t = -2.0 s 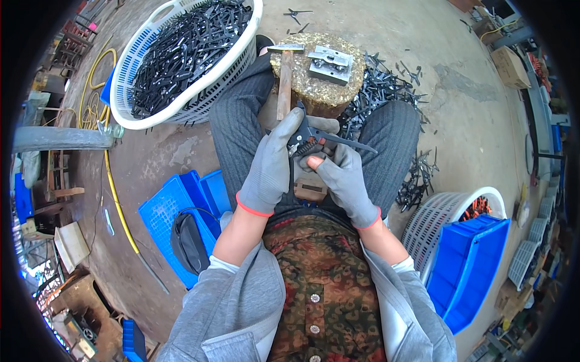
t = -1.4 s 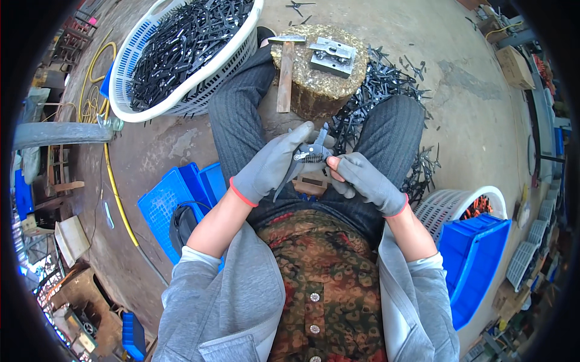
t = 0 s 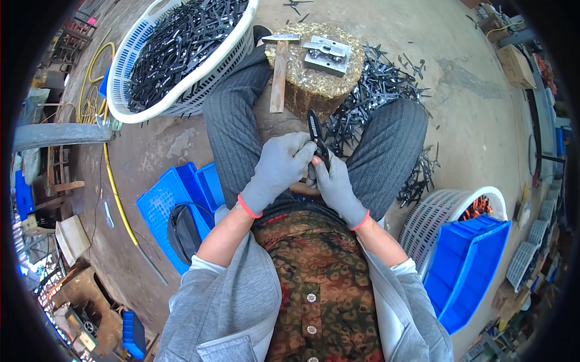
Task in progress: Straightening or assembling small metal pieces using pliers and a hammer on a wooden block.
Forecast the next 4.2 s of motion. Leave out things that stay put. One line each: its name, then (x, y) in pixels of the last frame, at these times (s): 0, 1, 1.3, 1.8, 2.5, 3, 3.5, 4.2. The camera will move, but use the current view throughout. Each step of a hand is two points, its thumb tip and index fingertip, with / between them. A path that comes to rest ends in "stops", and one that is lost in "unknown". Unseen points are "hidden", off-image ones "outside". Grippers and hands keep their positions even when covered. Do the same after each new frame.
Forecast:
black metal wire-stripper pliers: (320, 148) (308, 147) (310, 138) (303, 148) hidden hidden hidden hidden
left hand: (310, 144)/(309, 144) (295, 151)/(303, 155) (278, 134)/(305, 139) (297, 147)/(309, 163) (152, 83)/(163, 71) (227, 131)/(241, 134) (253, 141)/(268, 139) (303, 150)/(317, 153)
right hand: (311, 157)/(310, 165) (305, 159)/(303, 181) (312, 152)/(305, 172) (298, 159)/(296, 175) (495, 163)/(485, 147) (335, 137)/(330, 135) (365, 117)/(358, 118) (370, 143)/(366, 170)

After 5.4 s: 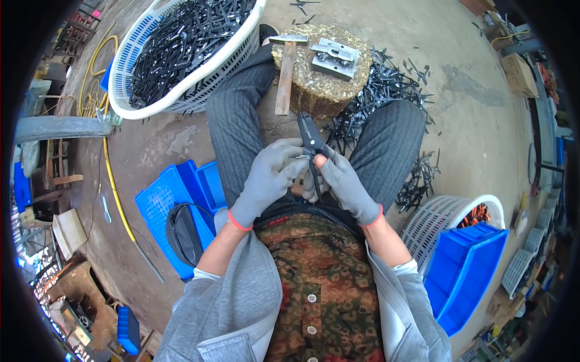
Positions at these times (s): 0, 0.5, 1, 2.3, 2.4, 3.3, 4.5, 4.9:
black metal wire-stripper pliers: (314, 145) (306, 153) (299, 156) (339, 89) (322, 115) hidden hidden hidden
black metal wire-stripper pliers: hidden hidden hidden hidden hidden hidden (361, 107) (320, 123)
left hand: (305, 168)/(304, 156) (297, 164)/(304, 152) (294, 169)/(303, 168) (276, 107)/(290, 109) (292, 102)/(304, 107) (237, 104)/(248, 99) (309, 136)/(315, 124) (325, 147)/(327, 135)
right hand: (317, 154)/(303, 150) (304, 168)/(298, 180) (297, 171)/(297, 187) (338, 104)/(338, 119) (322, 132)/(325, 147) (385, 135)/(378, 132) (359, 145)/(349, 146) (322, 160)/(323, 156)

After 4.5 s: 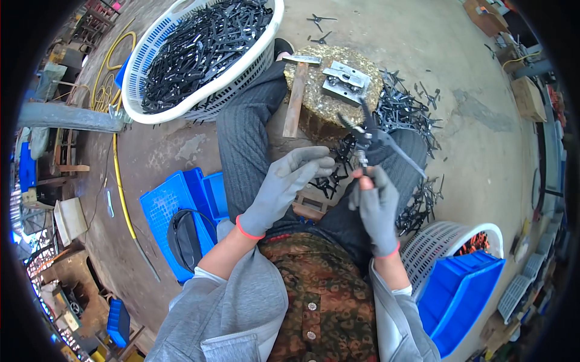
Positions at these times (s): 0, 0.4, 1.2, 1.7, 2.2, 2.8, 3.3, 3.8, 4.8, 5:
black metal wire-stripper pliers: (369, 138) (328, 150) (333, 164) (349, 160) (345, 162) (332, 173) (319, 173) (394, 75) hidden hidden
left hand: (315, 164)/(323, 151) (330, 175)/(334, 163) (321, 162)/(324, 172) (318, 185)/(320, 203) (319, 194)/(317, 208) (313, 179)/(322, 177) (309, 174)/(319, 182) (291, 160)/(307, 162) (195, 86)/(211, 76) (245, 85)/(262, 79)
right hand: (363, 176)/(354, 175) (326, 186)/(327, 182) (345, 172)/(339, 191) (362, 172)/(323, 170) (344, 175)/(325, 175) (332, 187)/(325, 205) (317, 186)/(315, 205) (385, 87)/(383, 100) (453, 128)/(440, 122) (439, 164)/(433, 162)

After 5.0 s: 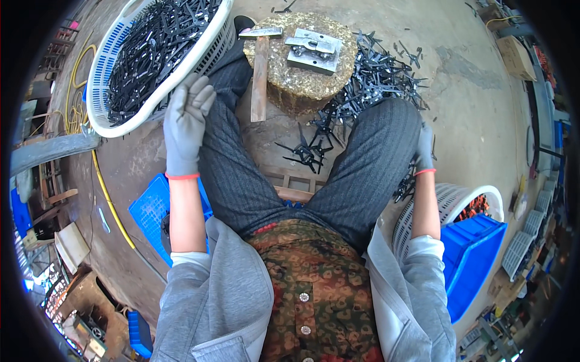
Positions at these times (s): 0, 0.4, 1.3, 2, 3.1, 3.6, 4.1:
black metal wire-stripper pliers: hidden hidden hidden (316, 132) (280, 158) (287, 146) (305, 138)
left hand: (177, 90)/(195, 76) (219, 131)/(234, 125) (264, 147)/(278, 145) (301, 174)/(288, 134) (268, 168)/(264, 154) (249, 177)/(264, 191) (288, 182)/(296, 198)
right hand: (414, 117)/(407, 115) (410, 151)/(410, 150) (355, 131)/(356, 129) (320, 165)/(320, 155) (292, 167)/(293, 180) (314, 154)/(316, 180) (302, 156)/(283, 168)

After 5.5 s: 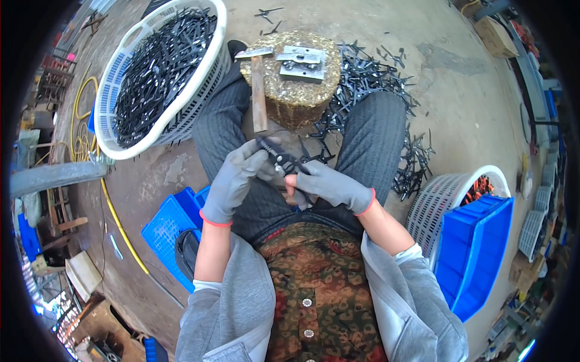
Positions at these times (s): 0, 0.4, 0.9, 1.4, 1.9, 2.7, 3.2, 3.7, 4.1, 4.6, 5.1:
black metal wire-stripper pliers: (285, 162) (172, 90) hidden hidden hidden hidden hidden hidden hidden hidden hidden
black metal wire-stripper pliers: hidden hidden hidden (377, 133) (382, 150) (356, 137) (339, 138) (321, 137) (306, 148) (286, 154) (277, 165)
left hand: (265, 148)/(279, 151) (157, 109)/(171, 98) (193, 122)/(202, 112) (241, 124)/(247, 122) (274, 130)/(279, 125) (318, 172)/(325, 187) (313, 179)/(320, 198) (282, 161)/(291, 153) (294, 167)/(304, 157) (275, 164)/(288, 165) (264, 147)/(279, 149)
right hand: (286, 178)/(294, 194) (385, 113)/(373, 113) (378, 143)/(374, 143) (367, 143)/(367, 140) (389, 154)/(385, 157) (375, 161)/(357, 154) (344, 153)/(313, 156) (324, 148)/(304, 159) (309, 162)/(303, 184) (286, 171)/(292, 190) (283, 181)/(289, 196)

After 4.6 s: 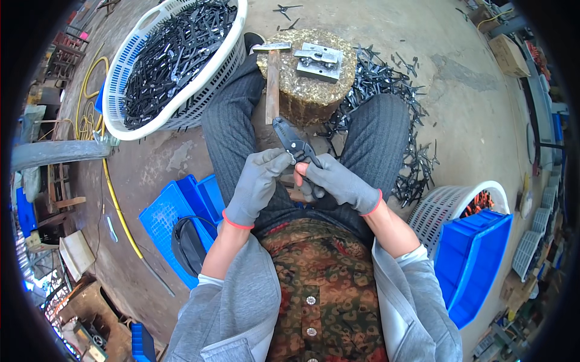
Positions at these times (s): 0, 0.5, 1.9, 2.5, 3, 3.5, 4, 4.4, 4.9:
black metal wire-stripper pliers: (298, 148) (288, 158) hidden hidden hidden hidden hidden hidden hidden
black metal wire-stripper pliers: hidden hidden (384, 141) (427, 170) (326, 179) (310, 152) (317, 143) (336, 137) (322, 139)
left hand: (287, 157)/(299, 159) (278, 139)/(292, 142) (246, 115)/(262, 112) (341, 158)/(352, 123) (314, 168)/(314, 163) (294, 144)/(300, 151) (294, 149)/(305, 160) (311, 171)/(315, 190) (285, 150)/(293, 141)
right hand: (297, 165)/(301, 185) (293, 175)/(297, 191) (381, 148)/(382, 154) (442, 185)/(435, 184) (360, 148)/(349, 160) (317, 165)/(319, 184) (326, 152)/(324, 173) (333, 146)/(308, 147) (326, 151)/(306, 163)

